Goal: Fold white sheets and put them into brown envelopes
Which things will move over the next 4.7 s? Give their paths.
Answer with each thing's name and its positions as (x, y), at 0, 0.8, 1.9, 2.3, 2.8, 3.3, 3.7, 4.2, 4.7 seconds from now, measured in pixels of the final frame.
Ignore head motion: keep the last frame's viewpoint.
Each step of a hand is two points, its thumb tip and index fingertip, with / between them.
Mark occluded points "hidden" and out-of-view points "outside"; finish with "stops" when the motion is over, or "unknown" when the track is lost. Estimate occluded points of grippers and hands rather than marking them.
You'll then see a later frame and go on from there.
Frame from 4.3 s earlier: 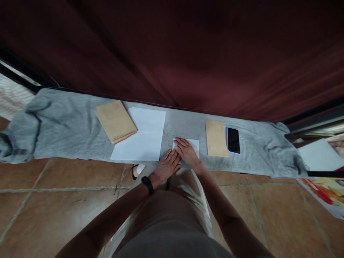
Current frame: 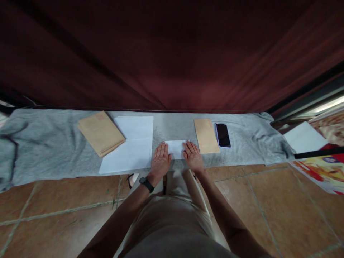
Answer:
left hand: (170, 155)/(168, 144) (167, 151)/(164, 144) (165, 148)/(164, 147) (166, 146)/(165, 151) (167, 147)/(166, 150) (169, 150)/(170, 144) (175, 154)/(170, 143) stops
right hand: (184, 153)/(183, 144) (185, 153)/(184, 144) (189, 148)/(185, 145) (187, 141)/(186, 134) (177, 150)/(174, 143) (176, 152)/(174, 144) (178, 153)/(176, 144) (188, 154)/(187, 145) (181, 157)/(179, 148)

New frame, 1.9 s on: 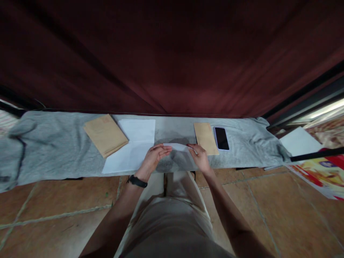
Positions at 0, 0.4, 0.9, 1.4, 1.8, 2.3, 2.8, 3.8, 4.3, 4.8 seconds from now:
left hand: (166, 148)/(166, 148) (168, 148)/(166, 152) (168, 149)/(167, 151) (170, 151)/(171, 146) (175, 155)/(170, 145) (175, 156)/(169, 145) (174, 156)/(169, 146) (172, 159)/(167, 148) (110, 147)/(109, 141) (114, 154)/(111, 148)
right hand: (189, 149)/(185, 147) (187, 143)/(186, 137) (177, 152)/(175, 145) (177, 154)/(175, 146) (179, 155)/(177, 147) (188, 156)/(187, 147) (181, 159)/(180, 150) (189, 146)/(188, 149) (182, 152)/(181, 145) (181, 154)/(181, 146)

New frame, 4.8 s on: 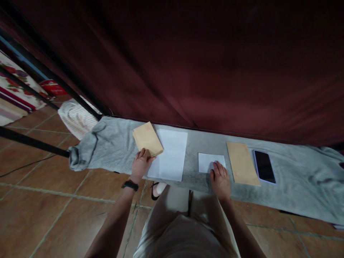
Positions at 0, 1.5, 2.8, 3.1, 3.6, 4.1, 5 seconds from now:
brown envelope: (148, 140) (147, 142) (148, 148) (158, 164) (166, 171) (167, 171) (169, 173)
left hand: (151, 158)/(149, 152) (152, 161)/(154, 159) (153, 165)/(143, 151) (160, 176)/(156, 154) (166, 188)/(169, 161) (167, 185)/(171, 162) (170, 188)/(175, 164)
right hand: (212, 172)/(213, 163) (164, 151)/(162, 150) (165, 147)/(163, 148) (177, 158)/(176, 158) (185, 166)/(183, 167) (187, 168)/(185, 168) (187, 174)/(186, 168)

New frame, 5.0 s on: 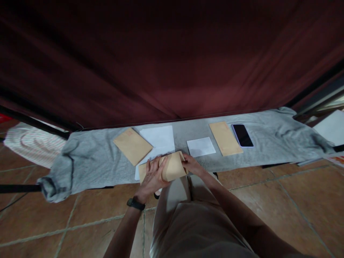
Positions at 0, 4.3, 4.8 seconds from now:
left hand: (168, 181)/(166, 158) (134, 173)/(132, 155) (177, 186)/(179, 159)

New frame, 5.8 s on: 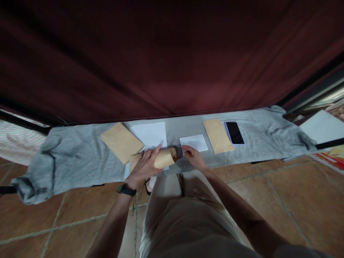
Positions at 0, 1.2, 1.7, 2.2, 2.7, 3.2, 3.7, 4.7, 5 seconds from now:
folded white sheet: (193, 144) (196, 144) (192, 151) (189, 156) (182, 155) (181, 154) (181, 152) (184, 153) hidden
brown envelope: (154, 160) (155, 160) (154, 161) (154, 160) (154, 160) (158, 160) (160, 160) (162, 158) (169, 148)
left hand: (160, 169)/(160, 146) (161, 169)/(160, 146) (161, 170)/(160, 147) (161, 170)/(160, 147) (163, 170)/(162, 147) (167, 172)/(166, 147) (168, 170)/(167, 147) (169, 168)/(170, 146) (172, 163)/(169, 144)
right hand: (186, 152)/(182, 147) (204, 146)/(203, 147) (202, 150)/(199, 151) (200, 156)/(197, 156) (191, 155)/(192, 159) (181, 157)/(182, 163) (180, 157)/(178, 159) (182, 157)/(182, 157) (187, 154)/(187, 155)

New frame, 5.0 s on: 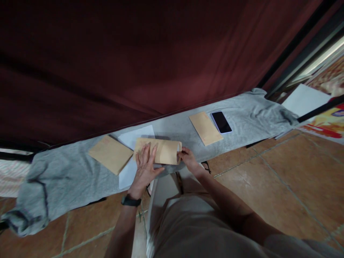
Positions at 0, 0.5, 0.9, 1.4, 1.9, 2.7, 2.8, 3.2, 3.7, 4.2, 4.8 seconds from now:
brown envelope: (158, 151) (168, 139) (176, 139) (174, 139) stops
left hand: (163, 165)/(156, 147) (180, 160)/(173, 152) (179, 157)/(170, 146) (171, 159)/(169, 149) (170, 158)/(168, 151) (180, 159)/(178, 150) (180, 160)/(178, 151) (178, 156)/(177, 148) (177, 148)/(173, 138) (177, 161)/(176, 153) (172, 157)/(175, 153)
right hand: (176, 153)/(177, 154) (181, 152)/(183, 151) (185, 152)/(187, 152) (188, 154)/(185, 146) (187, 154)/(183, 150) (182, 156)/(177, 150) (183, 157)/(178, 151) (185, 158)/(180, 151) (185, 157)/(180, 151) (184, 158)/(180, 152) (185, 153)/(182, 152)

